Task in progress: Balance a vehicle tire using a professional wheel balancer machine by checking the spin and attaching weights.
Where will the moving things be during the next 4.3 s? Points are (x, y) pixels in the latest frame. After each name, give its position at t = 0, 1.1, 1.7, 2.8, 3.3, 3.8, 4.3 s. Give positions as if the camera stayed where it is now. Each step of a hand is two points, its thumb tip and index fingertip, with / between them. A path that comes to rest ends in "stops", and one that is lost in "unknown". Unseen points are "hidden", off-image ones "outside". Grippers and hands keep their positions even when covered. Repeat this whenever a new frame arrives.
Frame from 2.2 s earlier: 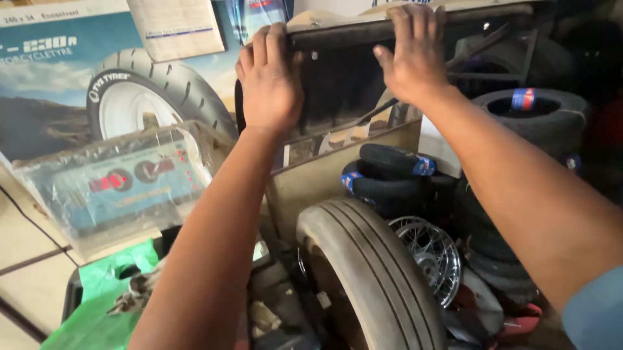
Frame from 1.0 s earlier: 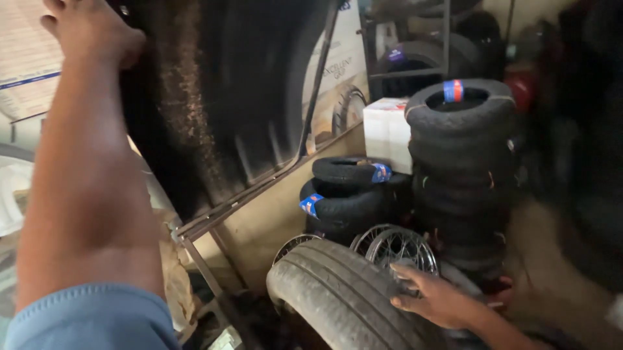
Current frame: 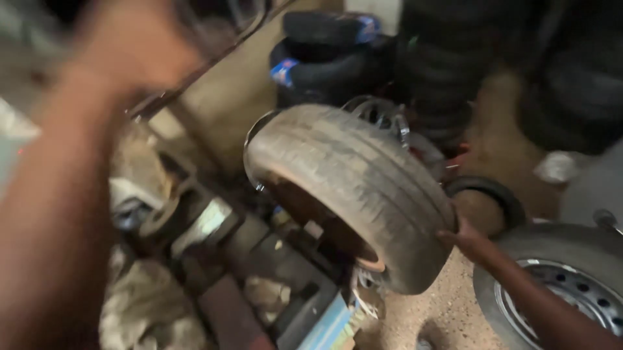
worn car tire on rusty rim: (346, 199) (347, 208) (358, 189) stops
clear plastic packet of weights: (202, 224) hidden (216, 204) (216, 202) (213, 208) stops
left hand: (244, 92)/(221, 36) (216, 205)/(214, 205) (217, 215)/(210, 208) (223, 212)/(211, 201) stops
right hand: (435, 234)/(443, 200) (397, 194)/(408, 153) (254, 206)/(253, 196) (231, 203)/(235, 195) (229, 200)/(232, 194) (225, 187)/(226, 187) (232, 196)/(227, 192)

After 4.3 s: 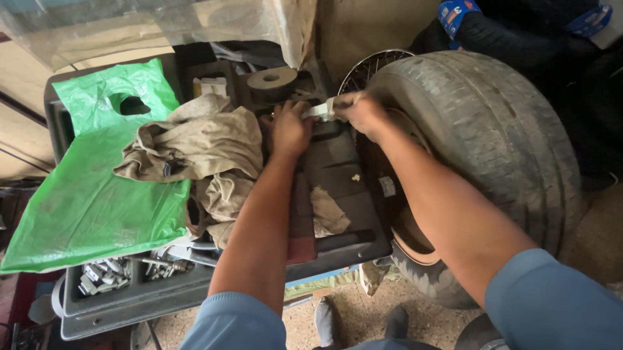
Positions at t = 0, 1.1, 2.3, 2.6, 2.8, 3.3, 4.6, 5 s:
silver adhesive wheel weight strip: hidden hidden (345, 124) (350, 128) (352, 131) (351, 142) (349, 147) (350, 149)
left hand: (316, 119)/(308, 107) (297, 117)/(288, 103) (294, 115)/(292, 112) (325, 117)/(335, 117) (335, 134)/(343, 133) (332, 146)/(342, 144) (343, 152)/(347, 147) (343, 152)/(345, 147)
right hand: (330, 111)/(327, 104) (330, 100)/(334, 83) (362, 121)/(354, 114) (371, 127)/(359, 117) (375, 127)/(364, 116) (374, 137)/(362, 126) (370, 144)/(357, 132) (369, 146)/(356, 134)

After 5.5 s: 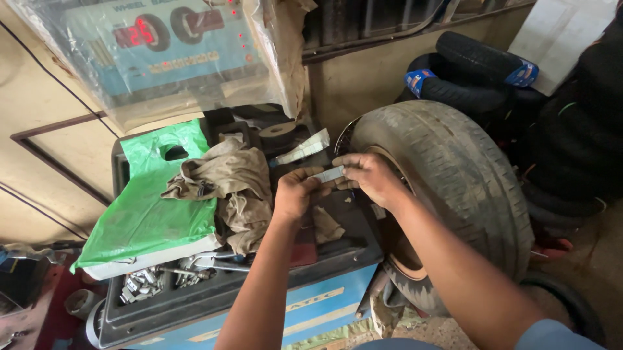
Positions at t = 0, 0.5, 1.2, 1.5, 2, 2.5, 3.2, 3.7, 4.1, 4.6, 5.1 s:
clear plastic packet of weights: (304, 148) (304, 148) (304, 148) (304, 148) (304, 148) (304, 148) (288, 135) (297, 123) stops
silver adhesive wheel weight strip: (328, 175) (327, 177) (326, 178) (325, 181) (321, 190) (311, 193) stops
left hand: (318, 178)/(324, 173) (306, 181)/(317, 172) (306, 180)/(316, 175) (306, 183)/(315, 177) (308, 194)/(312, 186) (301, 191)/(303, 184) stops
right hand: (343, 171)/(334, 164) (345, 172)/(335, 167) (342, 174)/(333, 168) (341, 176)/(332, 170) (337, 188)/(330, 180) (331, 175)/(326, 169) (309, 147)/(304, 138) (287, 159)/(284, 160) (284, 156)/(280, 157) (321, 168)/(309, 167) (320, 165)/(313, 161)

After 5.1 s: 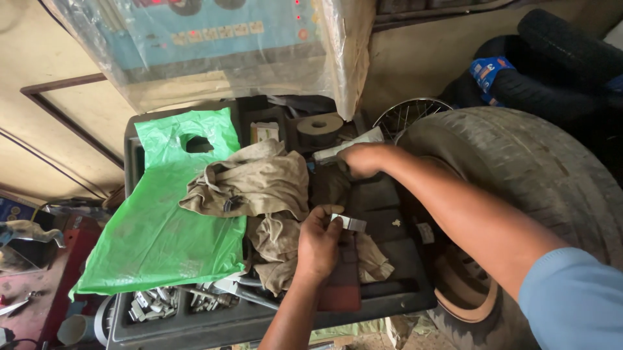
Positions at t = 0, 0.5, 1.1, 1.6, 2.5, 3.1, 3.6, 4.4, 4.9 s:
clear plastic packet of weights: (348, 146) (337, 155) (353, 152) stops
silver adhesive wheel weight strip: (349, 223) (349, 222) (346, 219) (345, 221) (346, 219) (345, 218) (344, 217) (339, 212) (342, 210)
left hand: (340, 218)/(342, 211) (339, 217)/(341, 209) (337, 216)/(340, 208) (336, 217)/(339, 209) (336, 216)/(338, 207) (336, 215)/(337, 207) (335, 215)/(337, 206) (325, 212)/(325, 200) (329, 212)/(326, 200)
right hand: (357, 171)/(348, 164) (352, 156)/(343, 149) (318, 163)/(314, 160) (305, 161)/(305, 150) (344, 166)/(337, 155) (326, 172)/(322, 169) (323, 168)/(319, 159) (373, 170)/(364, 172) (366, 203)/(358, 203)

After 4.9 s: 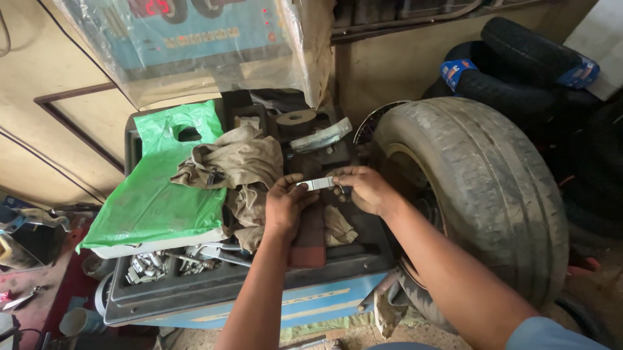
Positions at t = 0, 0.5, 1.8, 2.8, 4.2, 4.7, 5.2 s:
worn car tire on rusty rim: (467, 214) (467, 214) (467, 214) (467, 214) (467, 214) (453, 234) (458, 226)
silver adhesive wheel weight strip: (315, 184) (313, 186) (315, 184) (339, 226) hidden (515, 167) (530, 159)
left hand: (303, 184)/(302, 176) (306, 186)/(303, 178) (309, 182)/(306, 176) (340, 231)/(336, 246) (312, 193)/(308, 179) (311, 164)/(308, 159) (371, 218)/(368, 205)
right hand: (336, 178)/(329, 179) (338, 156)/(335, 157) (320, 145)/(321, 143) (343, 233)/(349, 234) unknown

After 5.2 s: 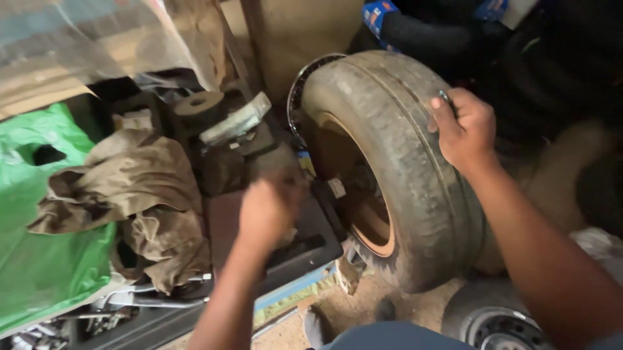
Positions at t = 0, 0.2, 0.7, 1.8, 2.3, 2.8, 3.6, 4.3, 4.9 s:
worn car tire on rusty rim: (391, 172) (397, 168) (409, 183) (434, 196) (429, 194) (432, 193) (418, 181) (412, 180) (395, 170)
silver adhesive wheel weight strip: (444, 96) (456, 91) (468, 91) (488, 146) (495, 200) (542, 120) (522, 177) (518, 151) (495, 191)
left hand: (299, 188)/(294, 173) (337, 229)/(329, 226) (340, 234)/(332, 237) (333, 230)/(321, 232) (334, 228)/(322, 232) (333, 229)/(322, 232) (332, 226)/(321, 230) stops
right hand: (434, 100)/(433, 109) (444, 93)/(441, 104) (457, 93)/(454, 104) (478, 148)/(479, 145) (483, 200)/(484, 200) (530, 120)/(520, 124) (510, 171)/(511, 171) (510, 150)/(512, 149) (490, 187)/(488, 188)

